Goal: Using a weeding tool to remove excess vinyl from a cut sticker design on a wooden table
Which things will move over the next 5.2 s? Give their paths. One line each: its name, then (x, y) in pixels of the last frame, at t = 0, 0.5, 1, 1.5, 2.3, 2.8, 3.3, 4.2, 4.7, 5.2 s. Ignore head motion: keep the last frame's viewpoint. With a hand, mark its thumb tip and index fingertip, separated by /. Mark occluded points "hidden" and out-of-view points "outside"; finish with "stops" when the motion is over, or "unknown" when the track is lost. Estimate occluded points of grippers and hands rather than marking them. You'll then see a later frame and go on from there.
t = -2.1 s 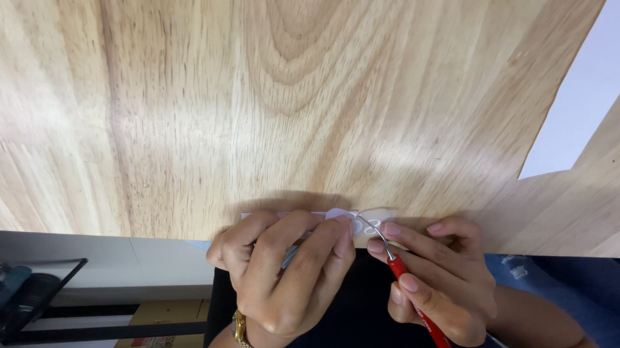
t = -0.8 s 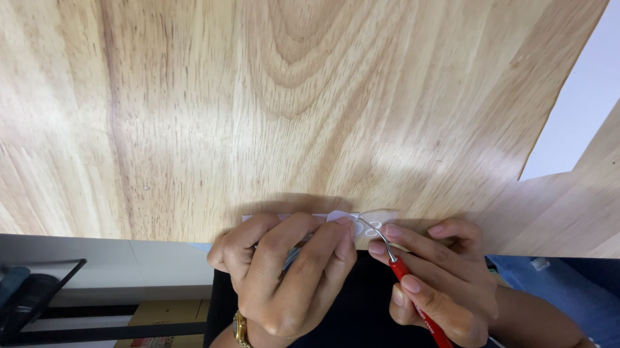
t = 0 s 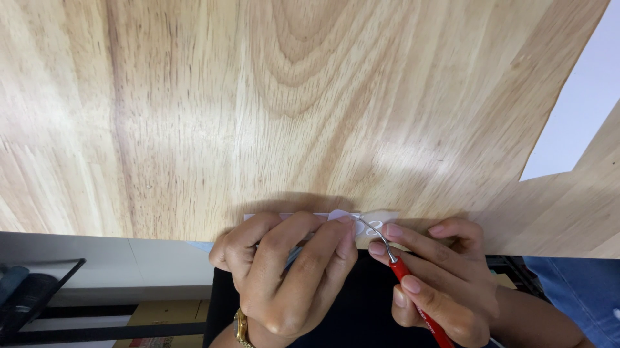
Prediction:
left hand: (348, 218)/(343, 225) (348, 220)/(344, 225) (349, 221)/(344, 224) (344, 219)/(344, 226) (337, 219)/(344, 229) (336, 217)/(336, 225) (330, 218)/(336, 224) stops

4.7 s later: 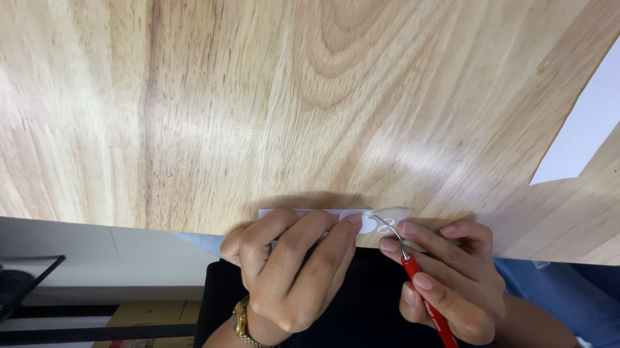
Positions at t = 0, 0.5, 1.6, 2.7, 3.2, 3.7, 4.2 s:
red-handled weeding tool: (421, 285) (423, 286) (423, 287) (435, 313) outside outside (485, 341)
white cut vinyl sticker strip: (338, 218) (339, 219) (338, 220) (352, 243) (364, 300) (354, 299) (334, 269)
left hand: (347, 216)/(355, 221) (350, 218)/(354, 221) (354, 217)/(354, 222) (338, 239)/(350, 247) (380, 308)/(372, 302) (389, 307)/(377, 294) (350, 268)/(363, 274)
right hand: (413, 288)/(416, 277) (413, 287)/(414, 275) (413, 288)/(417, 277) (413, 289)/(417, 285) (423, 335)/(422, 326) outside/(442, 345) (456, 314)/(465, 309)

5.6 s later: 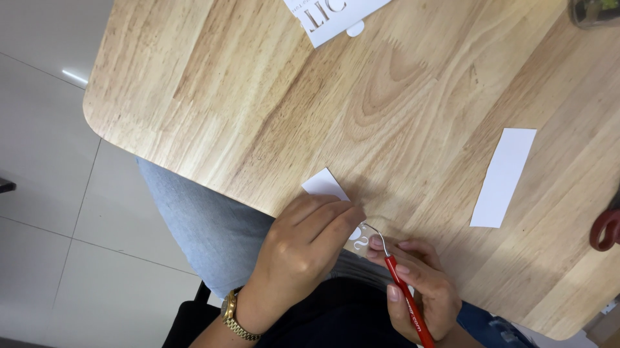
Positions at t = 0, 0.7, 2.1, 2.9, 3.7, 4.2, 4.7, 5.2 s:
red-handled weeding tool: (404, 288) (427, 293) (414, 271) (420, 274) (450, 257) (448, 269) stops
white cut vinyl sticker strip: (342, 210) (349, 211) (349, 207) (348, 209) (366, 221) stops
left hand: (350, 218)/(363, 214) (363, 231)/(370, 224) (335, 234)/(347, 239) (335, 237)/(348, 241) (370, 265)/(368, 257) (362, 263)/(363, 258) stops
right hand: (391, 282)/(392, 266) (414, 279)/(419, 268) (400, 266)/(400, 259) (404, 270)/(404, 262) (431, 241)/(423, 215) (431, 250)/(417, 220) stops

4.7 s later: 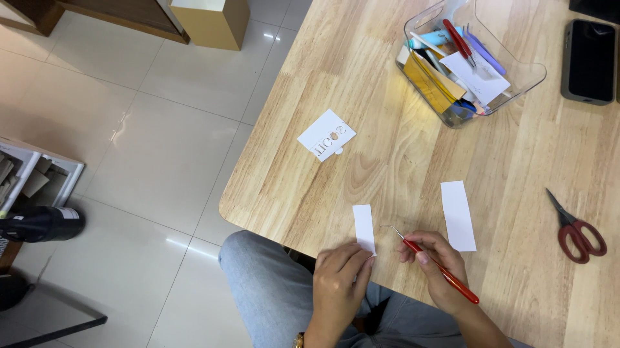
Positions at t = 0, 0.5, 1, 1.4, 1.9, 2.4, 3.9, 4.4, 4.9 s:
red-handled weeding tool: (437, 267) (437, 267) (437, 266) (437, 265) (436, 265) (435, 265) hidden (412, 271) (406, 270)
white cut vinyl sticker strip: (364, 231) (364, 231) (365, 231) (366, 230) (366, 231) (366, 231) (367, 221) (364, 212) (365, 220)
left hand: (371, 257)/(371, 256) (371, 257)/(371, 254) (372, 257)/(372, 254) (372, 257)/(372, 254) (372, 258)/(372, 256) (372, 258)/(372, 255) (373, 236)/(371, 232) (368, 219)/(371, 215) (356, 214)/(366, 212)
right hand: (418, 253)/(406, 239) (418, 253)/(405, 239) (418, 252)/(405, 239) (417, 252)/(405, 238) (417, 252)/(404, 239) (415, 251)/(403, 239) (439, 334)/outside (403, 272)/(397, 263) (401, 274)/(393, 265)

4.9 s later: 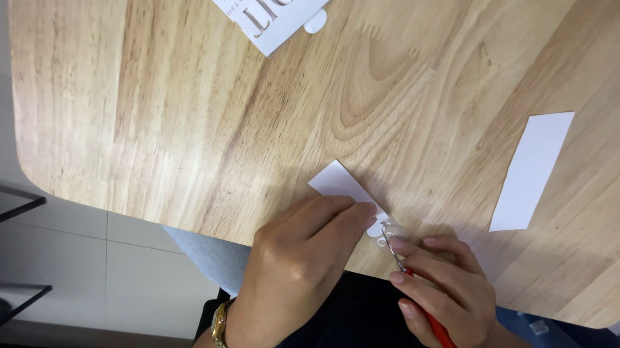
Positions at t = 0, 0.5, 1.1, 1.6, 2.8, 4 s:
left hand: (345, 210)/(369, 216) (340, 206)/(364, 205) (347, 202)/(363, 198) (343, 201)/(360, 196) (331, 190)/(352, 189) (332, 188)/(351, 181)
right hand: (408, 298)/(396, 276) (417, 307)/(412, 278) (412, 291)/(412, 263) (416, 287)/(415, 260) (410, 284)/(411, 257) (409, 284)/(410, 258)

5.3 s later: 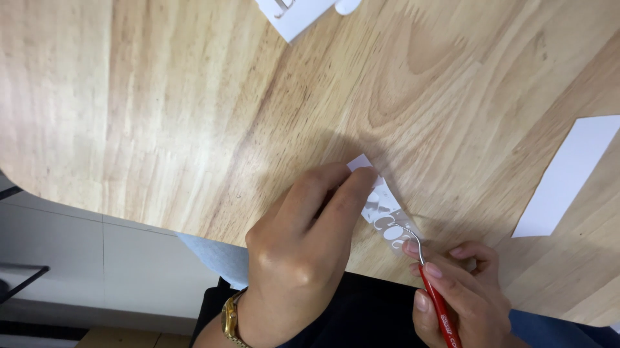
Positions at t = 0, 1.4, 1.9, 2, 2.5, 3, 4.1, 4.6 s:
red-handled weeding tool: (432, 292) (445, 306) (449, 327) (440, 315) (425, 293) (419, 288) (415, 290) (408, 292)
white cut vinyl sticker strip: (380, 206) (387, 226) (388, 234) (389, 234) (379, 223) (377, 218) stops
left hand: (338, 180)/(368, 172) (369, 230)/(382, 264) (387, 233)/(385, 244) (388, 234)/(386, 240) (362, 218)/(378, 229) (364, 212)/(370, 226) (356, 212)/(359, 232) (352, 216)/(356, 233)
right hand: (423, 290)/(429, 263) (437, 298)/(438, 276) (439, 325)/(447, 308) (426, 311)/(431, 289) (417, 293)/(419, 265) (411, 289)/(416, 262) (408, 291)/(412, 261) (401, 289)/(402, 265)

